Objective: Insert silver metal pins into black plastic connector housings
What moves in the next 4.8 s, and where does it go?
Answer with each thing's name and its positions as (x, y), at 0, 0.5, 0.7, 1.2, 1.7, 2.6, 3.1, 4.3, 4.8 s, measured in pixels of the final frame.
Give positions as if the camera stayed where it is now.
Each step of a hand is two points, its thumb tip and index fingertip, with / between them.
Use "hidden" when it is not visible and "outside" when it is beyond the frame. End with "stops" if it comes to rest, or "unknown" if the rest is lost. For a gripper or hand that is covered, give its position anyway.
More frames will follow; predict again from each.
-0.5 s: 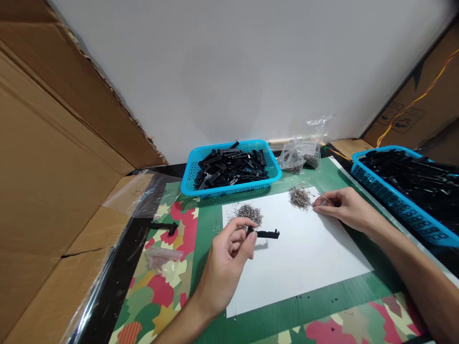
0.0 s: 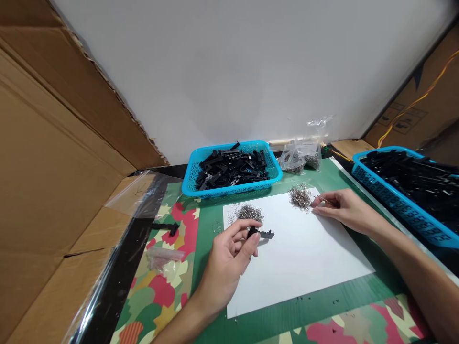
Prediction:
black plastic connector housing: (261, 234) (265, 233) (266, 235) (275, 254) (275, 253) (268, 242) (276, 251) (274, 251) (281, 254)
small silver metal pin: hidden (312, 211) (300, 224) hidden hidden (282, 226) (284, 233) (281, 237) (301, 222)
left hand: (260, 231)/(259, 226) (259, 234)/(260, 234) (262, 237)/(261, 237) (273, 250)/(269, 267) (270, 249)/(265, 267) (271, 251)/(276, 245) (274, 261)/(283, 248) (275, 258)/(286, 249) (283, 265)/(288, 247)
right hand: (312, 209)/(314, 211) (311, 210)/(316, 217) (300, 222)/(302, 228) (278, 252)/(274, 258) (281, 252)/(275, 258) (281, 227)/(288, 235) (284, 234)/(291, 243) (285, 236)/(290, 248) (299, 206)/(286, 221)

